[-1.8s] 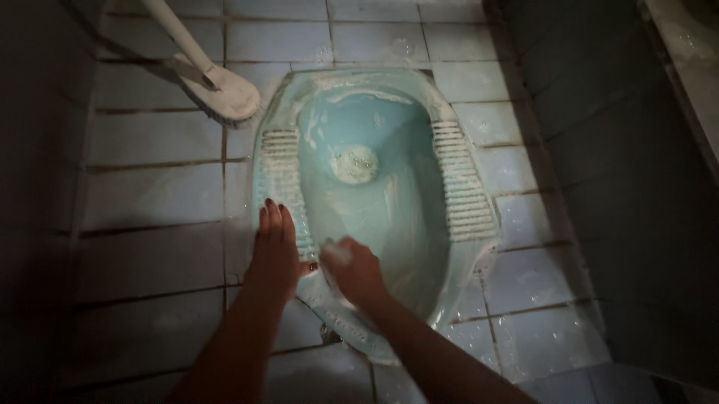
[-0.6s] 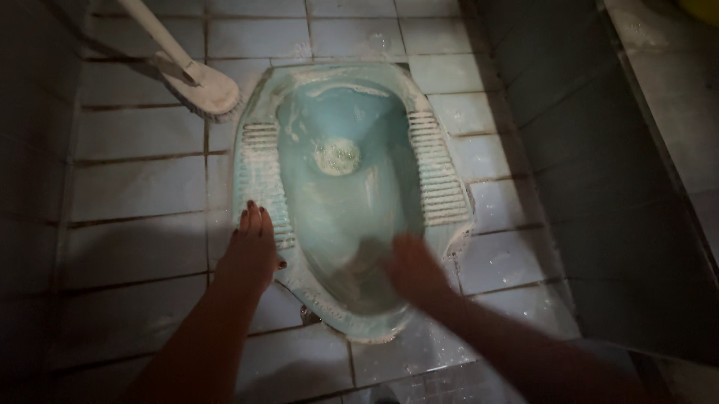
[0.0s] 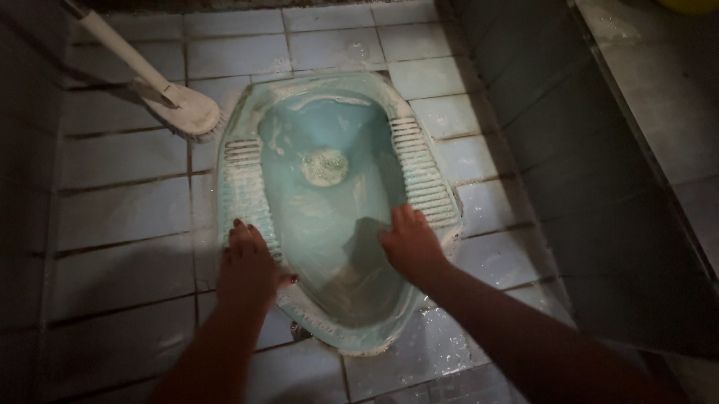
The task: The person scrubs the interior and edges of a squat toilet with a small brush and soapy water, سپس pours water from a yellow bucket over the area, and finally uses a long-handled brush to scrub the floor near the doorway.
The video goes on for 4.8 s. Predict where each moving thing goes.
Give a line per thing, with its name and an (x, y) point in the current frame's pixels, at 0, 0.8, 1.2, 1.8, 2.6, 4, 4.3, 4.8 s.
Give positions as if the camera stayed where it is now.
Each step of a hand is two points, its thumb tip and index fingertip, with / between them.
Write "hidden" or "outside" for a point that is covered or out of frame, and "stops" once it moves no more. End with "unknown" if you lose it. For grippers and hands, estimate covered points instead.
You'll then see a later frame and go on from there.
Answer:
small hand scrub brush: (398, 228) (364, 288) (309, 217) (309, 195) (300, 210) (295, 152) (303, 196) (320, 236)
left hand: (295, 284)/(246, 228) (263, 255)/(244, 220) (279, 201)/(258, 166) (270, 190)/(264, 160) (253, 196)/(265, 157) (269, 190)/(271, 161) (271, 192)/(269, 161) (266, 193)/(272, 166)
right hand: (392, 246)/(393, 242) (367, 289)/(368, 280) (305, 217)/(313, 206) (302, 189)/(314, 185) (294, 207)/(295, 198) (288, 149)/(291, 153) (298, 188)/(306, 189) (314, 235)/(312, 222)

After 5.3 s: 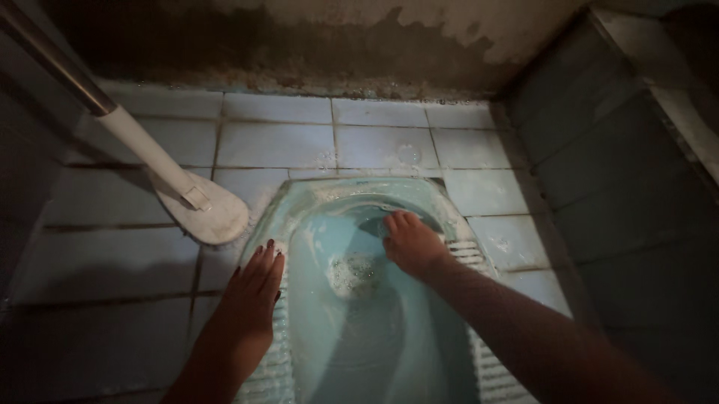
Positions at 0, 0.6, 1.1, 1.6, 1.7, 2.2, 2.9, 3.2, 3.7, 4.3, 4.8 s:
small hand scrub brush: (404, 219) (401, 262) (398, 277) (419, 228) (425, 290) (330, 212) (347, 295) (331, 327) (353, 327) (372, 327) (350, 357)
left hand: (265, 295)/(285, 252) (255, 298)/(282, 245) (267, 283)/(285, 244) (263, 282)/(280, 242) (257, 293)/(281, 255) (261, 300)/(280, 249) (264, 293)/(280, 249) (253, 299)/(278, 249) (252, 296)/(275, 250) (275, 330)/(263, 277) (266, 382)/(262, 322)
right hand: (404, 256)/(406, 246) (386, 278)/(386, 269) (387, 292)/(386, 286) (423, 264)/(422, 252) (416, 317)/(419, 304) (337, 238)/(330, 226) (340, 302)/(342, 284) (343, 298)/(339, 306) (346, 333)/(348, 316) (371, 315)/(375, 318) (348, 347)/(357, 340)

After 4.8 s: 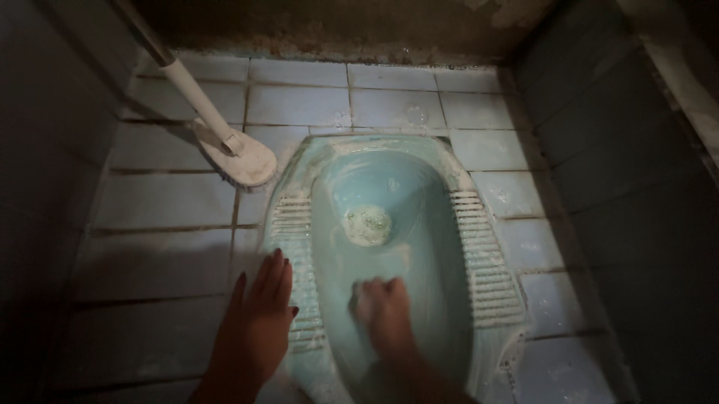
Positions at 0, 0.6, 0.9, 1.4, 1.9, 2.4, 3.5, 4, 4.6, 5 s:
small hand scrub brush: (365, 301) (345, 325) (344, 344) (352, 370) (352, 359) (389, 379) (474, 336) (487, 326) (475, 243) (475, 248)
left hand: (294, 310)/(289, 263) (286, 316)/(295, 273) (273, 330)/(293, 289) (266, 359)/(289, 307) (286, 385)/(301, 337) outside/(335, 345) (384, 374)/(394, 327) (419, 343)/(426, 299) (376, 273)/(385, 232) (393, 245)/(400, 210)
right hand: (363, 292)/(371, 287) (336, 316)/(338, 314) (336, 348)/(344, 339) (340, 378)/(339, 363) (336, 361)/(345, 356) (394, 390)/(391, 377) (465, 337)/(470, 340) (487, 306)/(480, 310) (467, 242)/(473, 221) (461, 244)/(470, 224)

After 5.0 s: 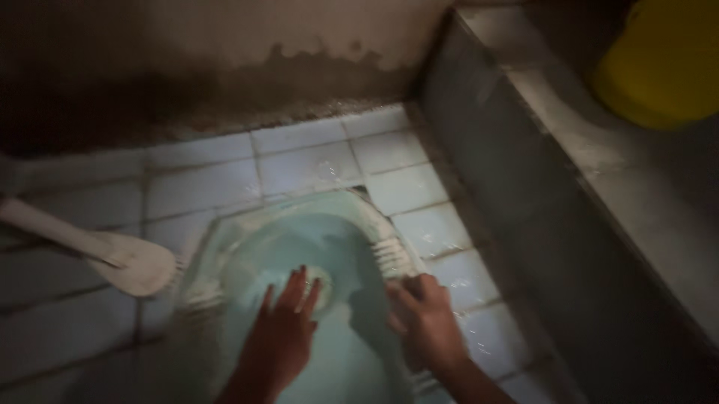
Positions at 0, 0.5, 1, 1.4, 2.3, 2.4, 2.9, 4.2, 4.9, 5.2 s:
small hand scrub brush: (407, 309) (374, 246) (305, 200) (232, 209) (92, 366) (84, 371) outside (433, 347) (397, 304) (434, 354)
left hand: (314, 323)/(318, 278) (283, 296)/(289, 249) (220, 350)/(211, 290) (186, 357)/(174, 302) outside/(114, 379) outside/(114, 388) outside outside/(338, 372) outside/(328, 337) outside/(292, 335)
right hand: (390, 306)/(397, 279) (359, 255)/(362, 233) (313, 201)/(319, 190) (259, 186)/(266, 191) (159, 310)/(155, 338) (149, 319)/(158, 329) outside (408, 334)/(414, 312) (383, 290)/(384, 277) (424, 340)/(426, 326)

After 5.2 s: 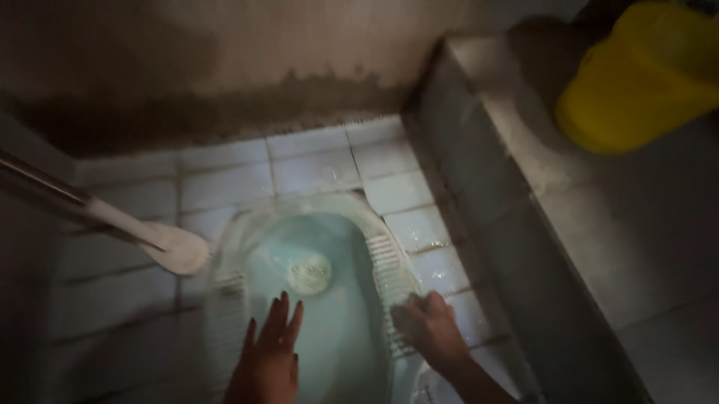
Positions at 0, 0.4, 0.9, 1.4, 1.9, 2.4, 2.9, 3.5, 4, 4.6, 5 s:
small hand scrub brush: (404, 322) (407, 307) (589, 324) (682, 285) (704, 267) outside stops
yellow plastic bucket: (640, 81) (640, 81) (640, 81) (640, 81) (640, 81) (625, 100) (537, 163) (583, 133) (560, 164) (341, 144) (327, 131)
left hand: (295, 359)/(300, 304) (292, 360)/(292, 295) (384, 314)/(378, 278) (522, 286)/(511, 257) (525, 280)/(521, 231) (456, 250)/(453, 204) (476, 252)/(462, 194) (540, 237)/(517, 172) (486, 256)/(470, 197) (302, 285)/(251, 227) (219, 302)/(167, 241)
right hand: (400, 313)/(404, 302) (429, 285)/(412, 285) (615, 314)/(563, 299) (660, 301)/(672, 288) (673, 205)/(704, 180) (608, 144)/(594, 143) (611, 135)/(594, 141) (635, 125)/(612, 136) (570, 192)/(580, 193) (362, 187)/(344, 181) (337, 162)/(327, 157)

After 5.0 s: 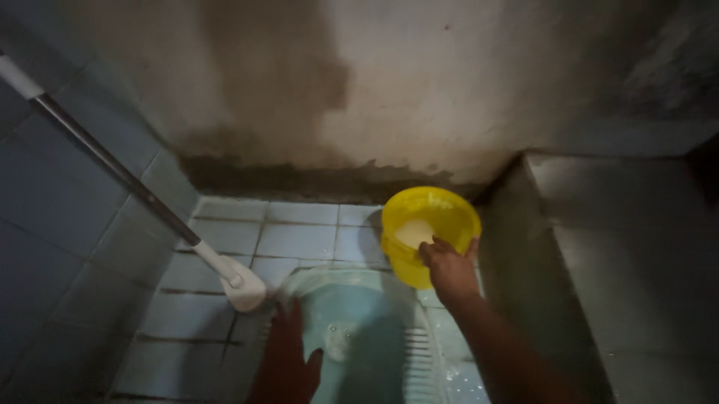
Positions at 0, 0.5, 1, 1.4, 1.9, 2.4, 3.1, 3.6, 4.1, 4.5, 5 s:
small hand scrub brush: outside outside outside (620, 267) (574, 207) stops
yellow plastic bucket: (429, 236) (428, 253) stops
long-handled white floor brush: (197, 245) (197, 245) (197, 245) (197, 245) (197, 245) (197, 245) (174, 111) outside hidden hidden hidden
left hand: (322, 353)/(298, 295) (479, 366)/(468, 314) outside/(586, 355) (569, 386)/(541, 333) (390, 281)/(372, 245) (123, 215)/(80, 178) outside outside unknown
right hand: (430, 257)/(422, 250) (627, 327)/(647, 312) outside (608, 296)/(607, 289) (437, 220)/(447, 186) (64, 123)/(120, 89) (125, 133)/(149, 102) outside unknown

